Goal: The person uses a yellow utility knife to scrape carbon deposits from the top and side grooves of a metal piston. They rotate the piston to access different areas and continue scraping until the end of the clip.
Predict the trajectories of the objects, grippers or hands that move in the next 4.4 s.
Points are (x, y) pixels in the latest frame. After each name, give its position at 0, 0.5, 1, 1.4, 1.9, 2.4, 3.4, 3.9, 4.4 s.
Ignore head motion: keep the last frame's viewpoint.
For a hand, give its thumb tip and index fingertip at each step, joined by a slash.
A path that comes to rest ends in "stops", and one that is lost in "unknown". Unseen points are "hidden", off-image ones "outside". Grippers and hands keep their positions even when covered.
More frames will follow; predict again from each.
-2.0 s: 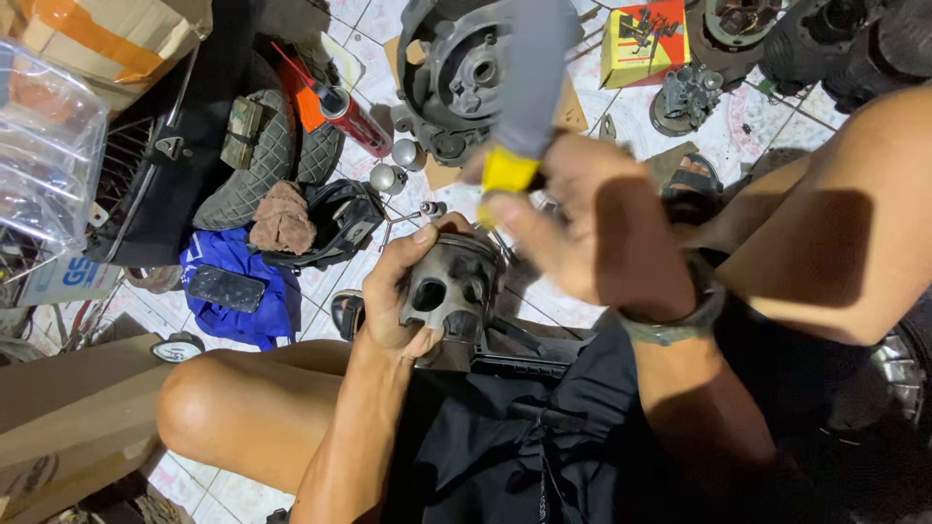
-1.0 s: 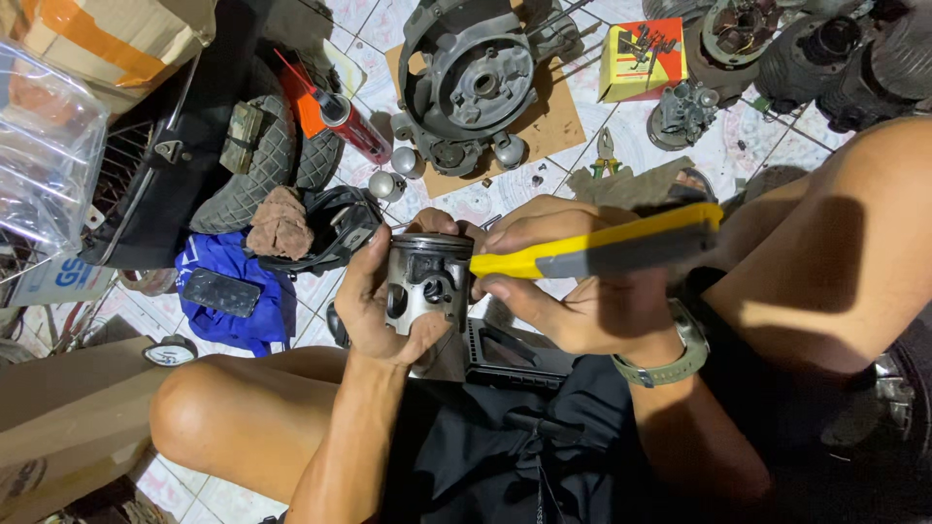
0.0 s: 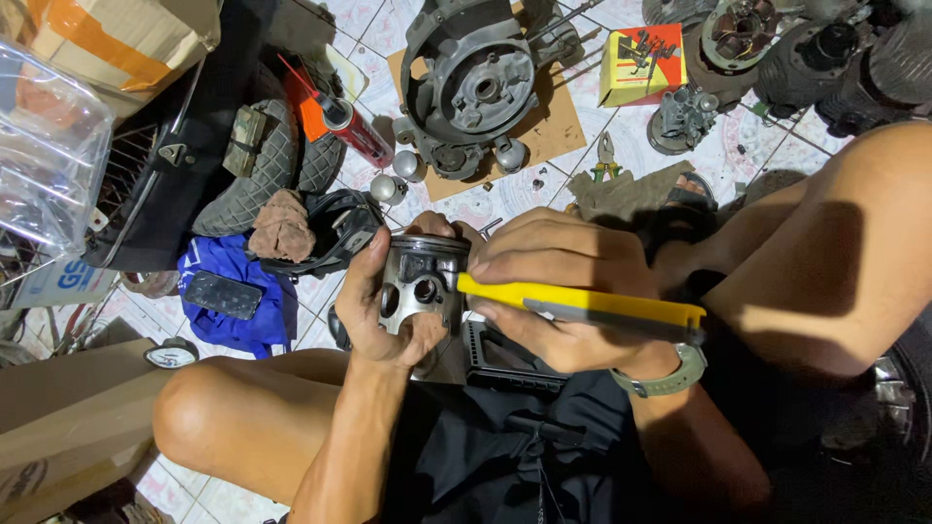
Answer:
yellow and gray utility knife: (580, 304) (579, 297) (583, 297) (577, 301) (581, 293) (588, 281) (608, 234) (596, 212) (593, 221)
right hand: (478, 311)/(477, 283) (478, 300)/(475, 272) (482, 299)/(483, 272) (479, 308)/(477, 279) (483, 313)/(476, 282) (481, 314)/(484, 280) (504, 272)/(508, 242) (496, 258)/(506, 235) (487, 258)/(500, 239)

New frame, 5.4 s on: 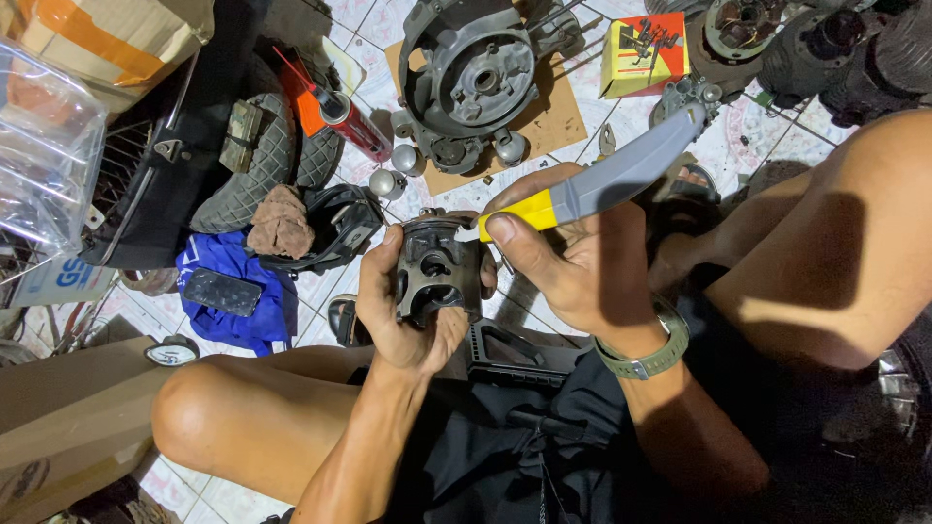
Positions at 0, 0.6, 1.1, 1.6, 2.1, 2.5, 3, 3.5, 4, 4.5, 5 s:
left hand: (394, 238)/(468, 226) (391, 236)/(462, 242) (393, 233)/(448, 232) (396, 232)/(457, 235) (400, 234)/(457, 234) (397, 232)/(457, 229) (403, 234)/(458, 230) (401, 232)/(458, 228) (408, 233)/(461, 232) (418, 235)/(464, 231) (421, 232)/(454, 234)
right hand: (495, 228)/(504, 214) (512, 206)/(505, 201) (490, 226)/(501, 205) (497, 221)/(493, 204) (501, 216)/(498, 210) (497, 217)/(500, 206) (496, 221)/(497, 202) (496, 219)/(500, 202) (496, 217)/(497, 209) (489, 224)/(496, 205) (493, 227)/(503, 207)

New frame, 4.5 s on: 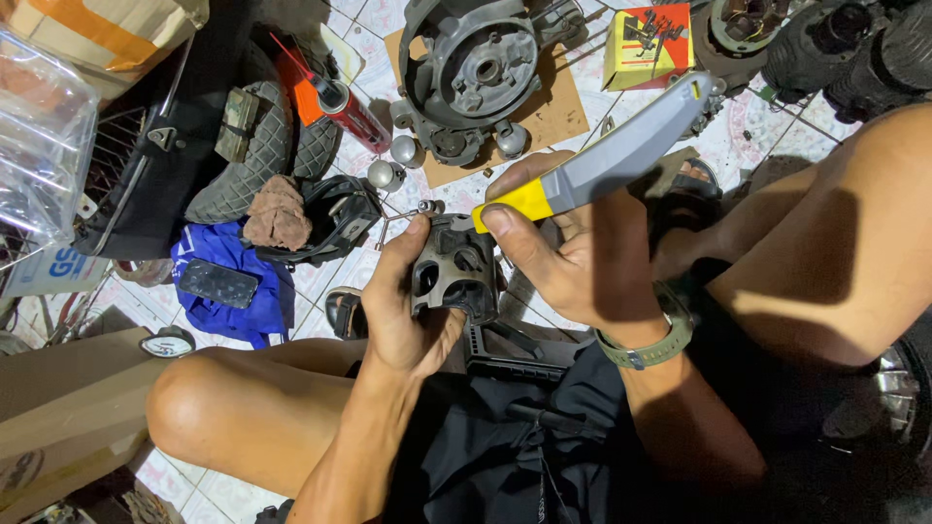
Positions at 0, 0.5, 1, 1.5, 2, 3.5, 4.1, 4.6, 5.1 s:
yellow and gray utility knife: (597, 166) (603, 164) (589, 162) (584, 149) (536, 108) (622, 138) (618, 181) (611, 199) (599, 216)
left hand: (421, 226)/(469, 223) (425, 224)/(458, 226) (429, 227)/(451, 232) (432, 231)/(449, 248) (430, 235)/(443, 260) (425, 240)/(464, 243) (414, 236)/(457, 253) (397, 228)/(440, 233) (389, 230)/(441, 233)
right hand: (497, 216)/(504, 196) (501, 219)/(512, 199) (488, 222)/(495, 206) (490, 222)/(494, 203) (476, 222)/(470, 176) (508, 208)/(508, 189) (497, 238)/(503, 196) (503, 239)/(488, 223) (494, 239)/(495, 205)

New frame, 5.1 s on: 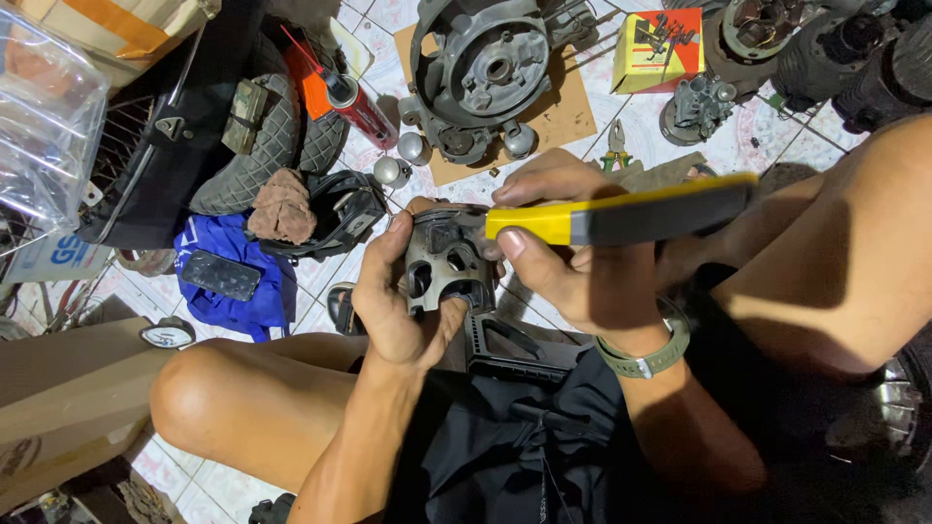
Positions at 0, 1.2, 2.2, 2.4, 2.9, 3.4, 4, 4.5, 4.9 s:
metal piston: (449, 261) (451, 260) (453, 262) (454, 263) (437, 270) (445, 270) (519, 285) (605, 316) (614, 303)
yellow and gray utility knife: (619, 217) (604, 237) (607, 236) (599, 239) (622, 242) (638, 255) (827, 212) (886, 171) (931, 181)
left hand: (404, 225)/(456, 230) (405, 229)/(440, 239) (407, 231)/(452, 227) (409, 230)/(447, 234) (388, 238)/(441, 229) (398, 239)/(443, 232) (502, 309)/(512, 233) (595, 359)/(586, 265) (610, 349)/(595, 255)
right hand: (511, 237)/(514, 202) (491, 247)/(487, 227) (491, 245)/(491, 222) (484, 250)/(482, 225) (503, 260)/(521, 226) (506, 269)/(519, 238) (718, 187)/(718, 182) (783, 145)/(772, 151) (812, 155)/(810, 137)

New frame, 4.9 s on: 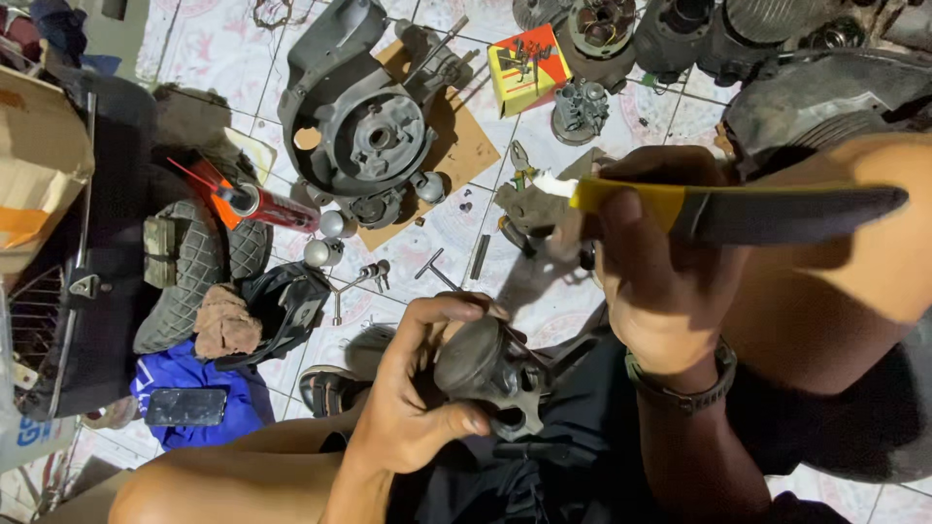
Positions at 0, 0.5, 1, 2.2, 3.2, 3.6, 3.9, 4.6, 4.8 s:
metal piston: (492, 374) (469, 321) (456, 312) (430, 264) (419, 254) (410, 257) stops
yellow and gray utility knife: (731, 211) (644, 301) (605, 313) (559, 385) (523, 394) (517, 388) (522, 388) stops
left hand: (483, 429)/(476, 323) (422, 313)/(467, 273) (413, 291)/(460, 268) (446, 325)/(392, 231) (442, 307)/(373, 238) (426, 316)/(368, 240) (427, 317)/(366, 242) stops
right hand: (628, 203)/(629, 183) (548, 295)/(553, 264) (514, 324)/(505, 285) (473, 341)/(478, 306) (449, 351)/(456, 303) (442, 354)/(445, 307) stops

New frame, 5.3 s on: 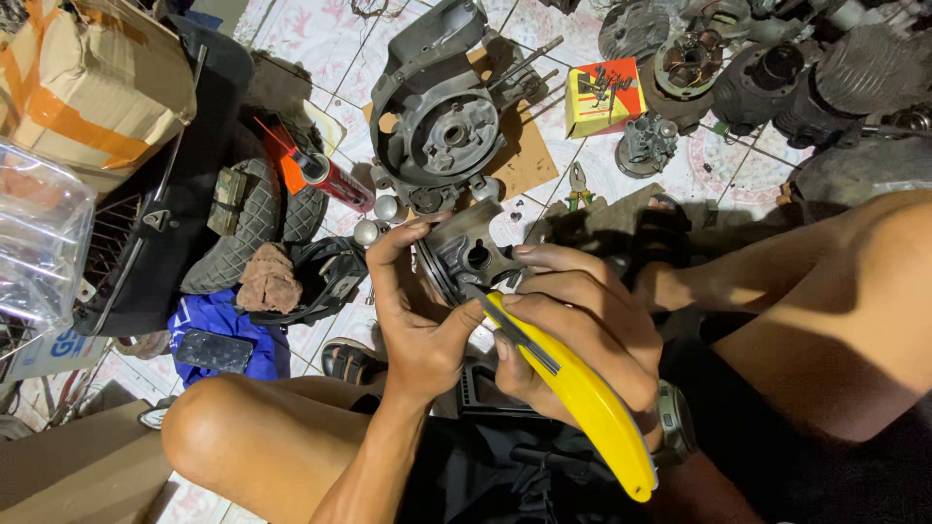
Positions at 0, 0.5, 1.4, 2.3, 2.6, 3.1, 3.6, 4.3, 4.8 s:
left hand: (482, 304)/(424, 240) (473, 309)/(420, 240) (479, 307)/(421, 242) (480, 306)/(422, 241) (478, 308)/(418, 242) (481, 302)/(416, 239) (481, 299)/(415, 245) (471, 293)/(399, 257) (485, 287)/(407, 268)
right hand: (504, 347)/(507, 307) (506, 350)/(509, 311) (506, 346)/(506, 304) (501, 346)/(506, 304) (502, 348)/(510, 301) (516, 341)/(515, 296) (507, 340)/(507, 298) (502, 341)/(502, 300) (506, 332)/(515, 289)

